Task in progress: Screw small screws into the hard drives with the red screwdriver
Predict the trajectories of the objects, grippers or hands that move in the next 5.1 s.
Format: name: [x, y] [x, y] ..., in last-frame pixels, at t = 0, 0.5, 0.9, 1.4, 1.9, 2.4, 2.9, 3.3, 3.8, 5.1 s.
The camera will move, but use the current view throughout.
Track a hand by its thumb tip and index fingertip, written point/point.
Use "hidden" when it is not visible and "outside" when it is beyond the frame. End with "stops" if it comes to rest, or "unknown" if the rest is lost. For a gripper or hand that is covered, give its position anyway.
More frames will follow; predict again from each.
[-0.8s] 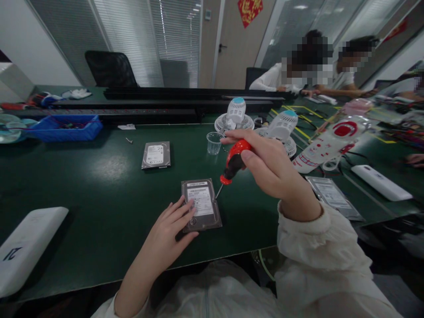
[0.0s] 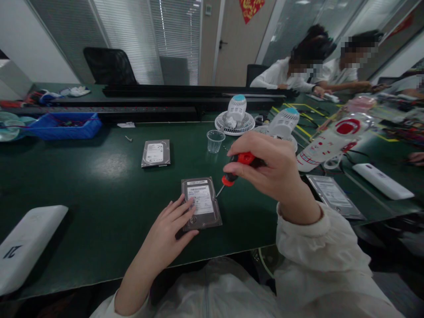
right hand: [222, 163]/[228, 160] [232, 165]/[223, 150] [236, 163]/[220, 138] [234, 162]/[219, 133] [236, 161]/[218, 134] [231, 163]/[218, 134] [233, 158]/[221, 141] [217, 170]/[235, 151] [219, 170]/[221, 151] [218, 171]/[226, 145]

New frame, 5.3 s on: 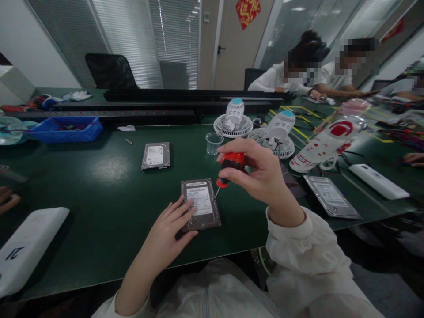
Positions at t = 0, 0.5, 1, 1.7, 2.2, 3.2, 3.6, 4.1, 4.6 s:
right hand: [215, 175]/[217, 153] [227, 165]/[216, 138] [223, 178]/[218, 151] [218, 178]/[229, 137] [236, 173]/[223, 139] [231, 170]/[219, 141] [232, 167]/[220, 138] [234, 164]/[219, 138] [238, 162]/[224, 149]

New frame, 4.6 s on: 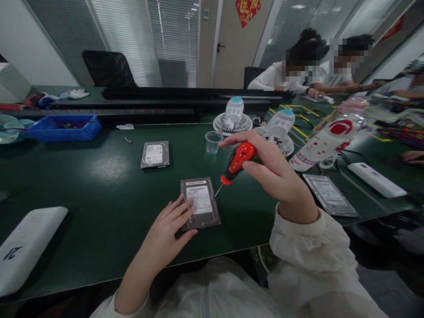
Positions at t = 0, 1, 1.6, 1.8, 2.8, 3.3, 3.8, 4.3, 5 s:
right hand: [238, 161]/[224, 148] [235, 159]/[232, 151] [241, 166]/[232, 152] [232, 164]/[239, 156] [243, 166]/[227, 151] [238, 164]/[232, 148] [236, 159]/[235, 145] stops

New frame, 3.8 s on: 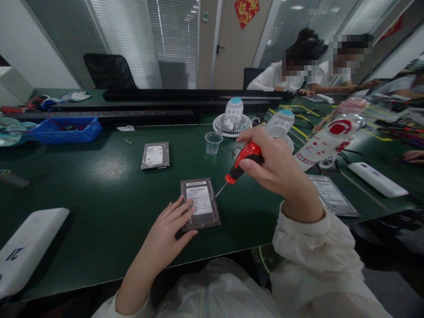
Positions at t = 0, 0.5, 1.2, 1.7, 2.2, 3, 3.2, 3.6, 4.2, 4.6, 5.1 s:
right hand: [235, 160]/[234, 145] [233, 161]/[236, 149] [241, 158]/[234, 147] [231, 161]/[237, 152] [229, 164]/[235, 149] [234, 167]/[234, 152] [228, 167]/[236, 150] [228, 170]/[236, 152] [231, 165]/[241, 158] [234, 170]/[236, 156] [237, 167]/[236, 154]

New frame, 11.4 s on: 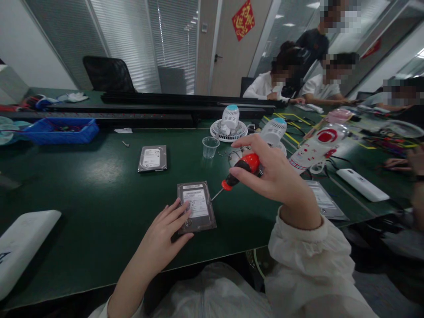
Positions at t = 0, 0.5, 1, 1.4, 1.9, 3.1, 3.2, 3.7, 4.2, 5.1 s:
red and black screwdriver: [235, 175] [244, 175] [245, 173] [245, 172] [243, 174] [257, 176] [255, 179] [238, 193] [232, 192] [232, 192]
right hand: [231, 169]/[229, 151] [228, 171]/[232, 158] [231, 173]/[228, 153] [233, 173]/[229, 153] [240, 177]/[228, 154] [265, 172]/[273, 172] [258, 181]/[269, 182] [243, 202]/[249, 206] [229, 205]/[225, 208] [212, 201]/[209, 205]

